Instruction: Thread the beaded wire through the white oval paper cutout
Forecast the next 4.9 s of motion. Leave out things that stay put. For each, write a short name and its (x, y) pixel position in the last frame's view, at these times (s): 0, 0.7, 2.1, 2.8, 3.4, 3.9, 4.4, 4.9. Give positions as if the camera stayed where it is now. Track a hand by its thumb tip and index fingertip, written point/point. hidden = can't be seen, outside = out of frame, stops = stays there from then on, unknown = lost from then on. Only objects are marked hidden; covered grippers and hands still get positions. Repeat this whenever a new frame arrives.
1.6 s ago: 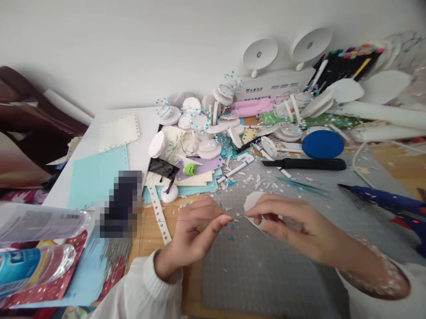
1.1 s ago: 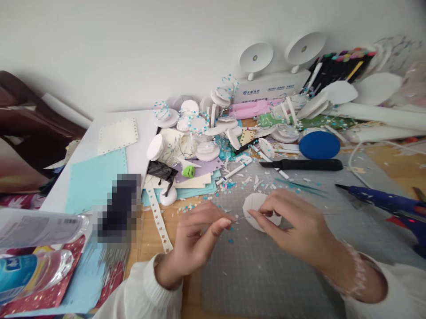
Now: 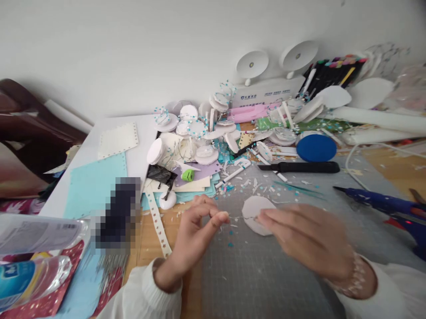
thin metal wire: (242, 218) (243, 218) (243, 239) (230, 218) (236, 219) (243, 224) (238, 232) (228, 217)
left hand: (226, 213)/(228, 224) (230, 216)/(232, 233) (231, 269)/(233, 250) (214, 212)/(214, 220) (219, 218)/(216, 230) (233, 247)/(235, 235) (215, 217)/(210, 234) (207, 204)/(202, 220)
right hand: (271, 221)/(256, 224) (267, 212)/(259, 214) (256, 236)/(261, 244) (270, 230)/(248, 229) (259, 218)/(262, 228) (263, 216)/(262, 211) unknown

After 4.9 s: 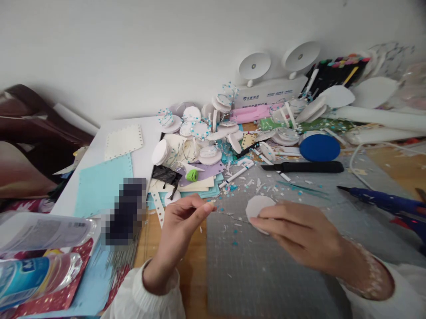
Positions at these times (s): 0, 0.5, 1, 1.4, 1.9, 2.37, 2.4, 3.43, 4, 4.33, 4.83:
thin metal wire: (233, 215) (236, 219) (246, 217) (249, 219) (233, 220) (234, 222) (235, 223) (243, 226) (235, 224) (235, 226) (239, 219)
left hand: (212, 203)/(207, 218) (215, 205)/(214, 220) (228, 233)/(235, 228) (220, 223)/(225, 230) (205, 213)/(213, 217) (210, 206)/(214, 226) (210, 206)/(215, 226) (213, 210)/(222, 226) (209, 218)/(217, 224) (208, 215)/(216, 234) (216, 229)/(228, 224)
right hand: (272, 227)/(253, 228) (259, 233)/(260, 233) (265, 207)/(265, 205) (280, 217)/(274, 219) (262, 228)/(255, 230) (263, 222)/(265, 231) (264, 220)/(266, 229) (287, 227)/(267, 233) (261, 228)/(262, 229) (260, 228)/(268, 235) (262, 214)/(260, 220)

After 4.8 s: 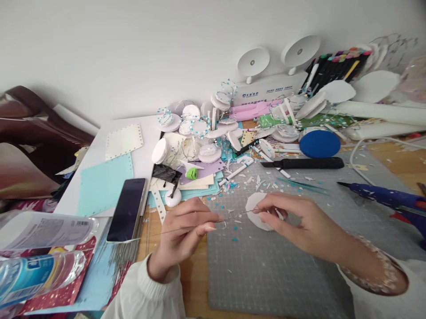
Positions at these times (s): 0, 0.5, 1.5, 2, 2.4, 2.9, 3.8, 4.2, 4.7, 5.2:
thin metal wire: (238, 216) (243, 218) (231, 215) (230, 224) (240, 224) (239, 229) (238, 233) (241, 229) (242, 239) (246, 248)
left hand: (215, 226)/(227, 220) (218, 234)/(233, 224) (203, 211)/(217, 212) (201, 202)/(213, 215) (220, 222)/(225, 215) (216, 224)/(222, 224) (208, 228)/(220, 224) (209, 247)/(233, 244) (236, 221)/(222, 253) (240, 241)/(226, 261)
right hand: (261, 211)/(259, 217) (266, 206)/(268, 205) (255, 225)/(257, 227) (255, 231)/(259, 239) (269, 240)/(278, 244) (273, 244)/(280, 245) (264, 255)/(278, 252) (262, 253)/(276, 250) (252, 242)/(257, 251) (253, 252)/(254, 253)

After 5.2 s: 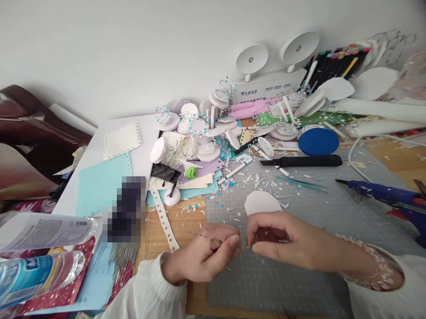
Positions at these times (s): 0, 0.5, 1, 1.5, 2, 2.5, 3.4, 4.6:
thin metal wire: (245, 245) (244, 243) (243, 231) (248, 236) (255, 298) (254, 289) (251, 229) hidden
clear water bottle with blue cap and label: (39, 276) (39, 276) (39, 276) (39, 276) (39, 276) (39, 276) (39, 276) (218, 282)
left hand: (239, 239)/(225, 259) (237, 230)/(225, 257) (232, 216)/(221, 244) (225, 239)/(246, 232) (219, 314)/(224, 312) (209, 290)/(209, 296) unknown
right hand: (251, 250)/(253, 251) (248, 243)/(257, 247) (259, 235)/(248, 235) (264, 232)/(275, 240) (307, 301)/(303, 291) (295, 291)/(306, 297) (279, 238)/(270, 233) unknown

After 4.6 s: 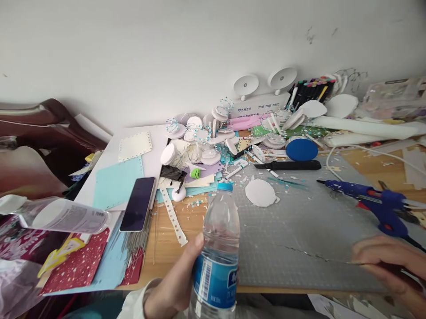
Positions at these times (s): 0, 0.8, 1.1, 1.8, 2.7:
thin metal wire: hidden (294, 245) (254, 207) hidden (255, 242)
clear water bottle with blue cap and label: (218, 259) (232, 288) (237, 300) (226, 226) (227, 224)

